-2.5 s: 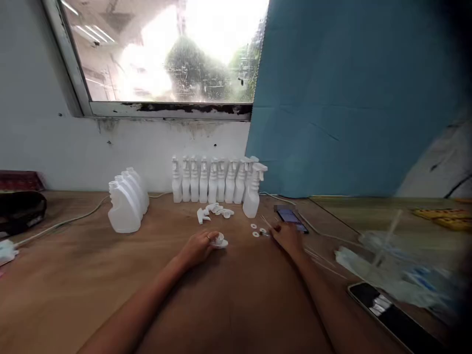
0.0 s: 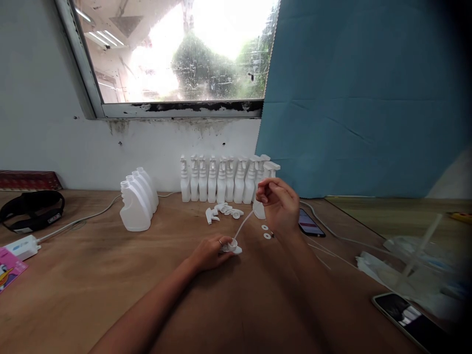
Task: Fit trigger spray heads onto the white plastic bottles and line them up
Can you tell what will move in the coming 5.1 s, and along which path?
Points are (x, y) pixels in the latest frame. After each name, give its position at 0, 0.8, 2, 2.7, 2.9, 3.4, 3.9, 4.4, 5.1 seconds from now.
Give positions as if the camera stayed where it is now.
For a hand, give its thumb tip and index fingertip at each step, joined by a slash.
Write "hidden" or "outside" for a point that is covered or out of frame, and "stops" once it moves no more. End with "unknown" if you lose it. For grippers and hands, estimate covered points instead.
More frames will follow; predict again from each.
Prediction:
white trigger spray head: (232, 247) (231, 245) (229, 244) (229, 245) (230, 244) (228, 249) (224, 252) (252, 229) (294, 213)
thin plastic dip tube: (244, 222) (239, 225) (235, 217) (220, 209) (219, 219) (244, 219) (243, 224) (248, 209) (254, 220)
white plastic bottle: (133, 210) (133, 210) (133, 210) (133, 210) (133, 210) (133, 210) (131, 210) (177, 212) (193, 220)
left hand: (233, 254)/(233, 242) (232, 253)/(233, 238) (230, 251)/(232, 234) (230, 252)/(231, 236) (230, 252)/(231, 239) (208, 227)/(207, 217) (145, 214)/(115, 213) (173, 225)/(165, 208) (178, 231)/(184, 214)
right hand: (271, 184)/(261, 185) (237, 198)/(230, 202) (233, 237)/(231, 238) (231, 237)/(232, 237) (231, 239)/(230, 240) (234, 238)/(238, 243) (244, 257)/(223, 244) (253, 240)/(251, 223) (304, 217)/(290, 215)

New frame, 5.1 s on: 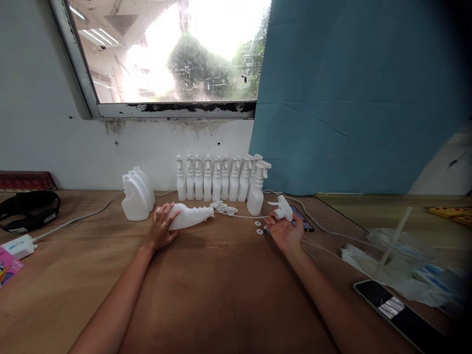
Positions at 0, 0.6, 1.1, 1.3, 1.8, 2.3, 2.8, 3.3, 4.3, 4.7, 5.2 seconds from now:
white trigger spray head: (283, 208) (251, 217) (248, 227) (248, 226) (249, 228) (249, 231) (250, 230) (249, 230) (252, 224) (260, 227) (264, 222)
thin plastic dip tube: (247, 216) (236, 226) hidden hidden hidden hidden hidden hidden hidden hidden hidden
white plastic bottle: (189, 216) (202, 226) (208, 231) (209, 231) (210, 233) (211, 234) (211, 234) (210, 234) (214, 232) (220, 239) (223, 249)
left hand: (175, 227)/(180, 211) (187, 237)/(197, 218) (192, 241)/(204, 223) (193, 241)/(205, 224) (194, 242)/(206, 225) (195, 243)/(207, 225) (194, 244)/(207, 225) (194, 244)/(207, 224) (198, 245)/(208, 223) (204, 253)/(214, 227) (211, 240)/(216, 228)
right hand: (293, 212)/(280, 210) (252, 225)/(248, 222) (241, 234)/(240, 224) (241, 230)/(241, 227) (241, 233)/(245, 225) (241, 230)/(246, 223) (240, 236)/(247, 218) (239, 237)/(245, 222) (246, 228)/(247, 217) (250, 228)/(245, 223) (260, 226)/(249, 218)

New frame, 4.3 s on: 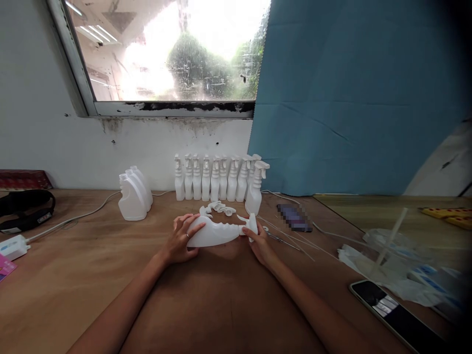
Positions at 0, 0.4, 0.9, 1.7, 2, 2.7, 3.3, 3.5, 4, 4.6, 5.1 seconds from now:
white trigger spray head: (251, 224) (258, 228) (263, 223) (257, 214) (230, 181) (248, 171) (247, 165) stops
white plastic bottle: (212, 233) (218, 240) (221, 250) (222, 254) (224, 225) (245, 199) stops
white trigger spray head: (229, 210) (229, 210) (229, 210) (229, 210) (229, 210) (229, 210) (229, 210) (231, 214) (234, 223) (230, 239) (226, 244)
small white ring washer: hidden hidden hidden hidden (259, 232) hidden hidden hidden hidden (232, 237) hidden
left hand: (196, 245)/(206, 224) (202, 254)/(212, 227) (209, 240)/(214, 228) (212, 239)/(216, 234) (214, 227)/(211, 216) (248, 214)/(240, 209) (248, 206)/(242, 201) (238, 209)/(238, 204) (230, 235)/(235, 226) (229, 242)/(233, 232) (228, 251)/(231, 242)
right hand: (245, 228)/(245, 218) (249, 228)/(243, 224) (258, 226)/(248, 218) (270, 212)/(254, 216) (259, 221)/(257, 227) (257, 235)/(254, 235) (255, 234)/(253, 234) (255, 233)/(252, 234) (253, 236)/(248, 236) (239, 238)/(231, 236) (232, 249)/(227, 241)

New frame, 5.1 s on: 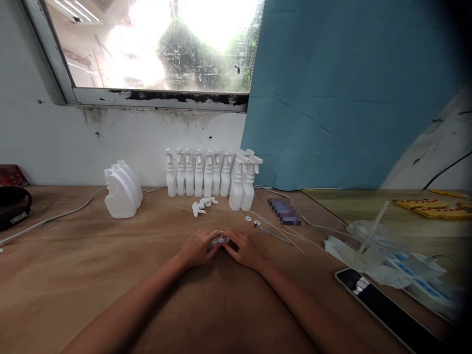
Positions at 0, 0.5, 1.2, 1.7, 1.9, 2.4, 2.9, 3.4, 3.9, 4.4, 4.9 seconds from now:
thin plastic dip tube: (282, 231) (282, 231) hidden hidden hidden hidden (261, 195) (242, 227) (238, 215) (243, 208) (234, 215)
left hand: (220, 246)/(224, 237) (218, 245)/(221, 237) (217, 249)/(222, 238) (222, 251)/(225, 241) (223, 251)/(224, 248) (223, 251)/(222, 248) (222, 250)/(223, 241) (222, 251)/(226, 244) (223, 251)/(228, 246) (223, 251)/(225, 237) (223, 253)/(225, 233)
right hand: (224, 244)/(219, 236) (231, 234)/(225, 223) (264, 225)/(263, 229) (260, 227)/(262, 231) (269, 224)/(268, 226) (283, 231)/(278, 231) (263, 209)/(258, 205) (243, 220)/(240, 221) (235, 223)/(234, 225) (226, 232)/(225, 235) (226, 233)/(225, 237)

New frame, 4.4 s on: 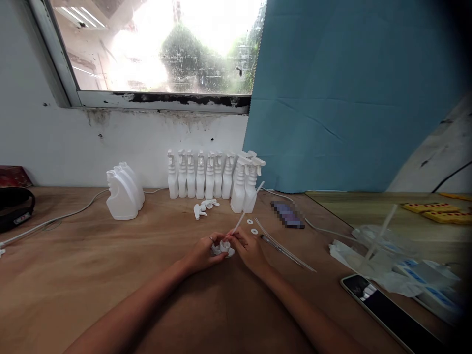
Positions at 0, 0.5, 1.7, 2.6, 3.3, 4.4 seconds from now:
white trigger spray head: (224, 249) (223, 249) (226, 248) (215, 264) (293, 212) (298, 210)
thin plastic dip tube: (246, 211) (236, 218) (239, 218) (225, 227) (252, 210) (254, 209)
white plastic bottle: (120, 200) (120, 200) (120, 200) (121, 197) (181, 210) (185, 215)
left hand: (226, 254)/(227, 241) (225, 257)/(227, 237) (216, 245)/(215, 231) (140, 209)/(107, 203) (169, 222)/(168, 202) (171, 225)/(174, 205)
right hand: (228, 236)/(227, 238) (228, 237)/(227, 241) (230, 236)/(233, 245) (226, 278)/(211, 258) (300, 214)/(289, 209) (306, 212)/(294, 208)

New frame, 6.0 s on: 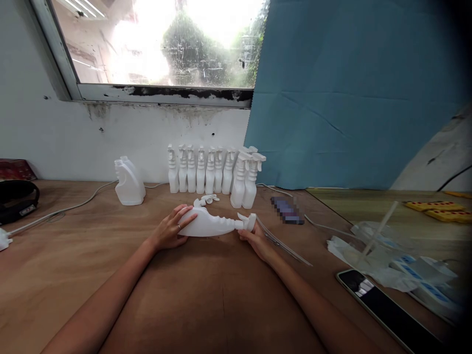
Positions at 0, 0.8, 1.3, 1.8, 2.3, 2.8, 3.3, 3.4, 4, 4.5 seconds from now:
white trigger spray head: (249, 222) (249, 223) (248, 222) (250, 223) (251, 221) (258, 220) (261, 217) (258, 211) (227, 173) (232, 158)
white plastic bottle: (206, 223) (207, 224) (206, 224) (207, 225) (208, 224) (215, 227) (217, 227) (215, 223) (222, 205) (229, 187)
left hand: (186, 232)/(197, 215) (187, 232)/(198, 216) (187, 232)/(199, 216) (188, 232)/(199, 216) (191, 231)/(199, 216) (198, 237)/(208, 223) (201, 233)/(202, 211) (198, 227)/(200, 211) (224, 223)/(214, 215) (236, 203)/(224, 193)
right hand: (240, 230)/(243, 218) (239, 227)/(240, 224) (238, 229)/(238, 221) (239, 227)/(243, 234) (240, 225)/(242, 227) (249, 217)/(252, 217) (255, 213)/(258, 210) (262, 211)/(261, 203) (248, 230)/(246, 231) (242, 231)/(240, 232)

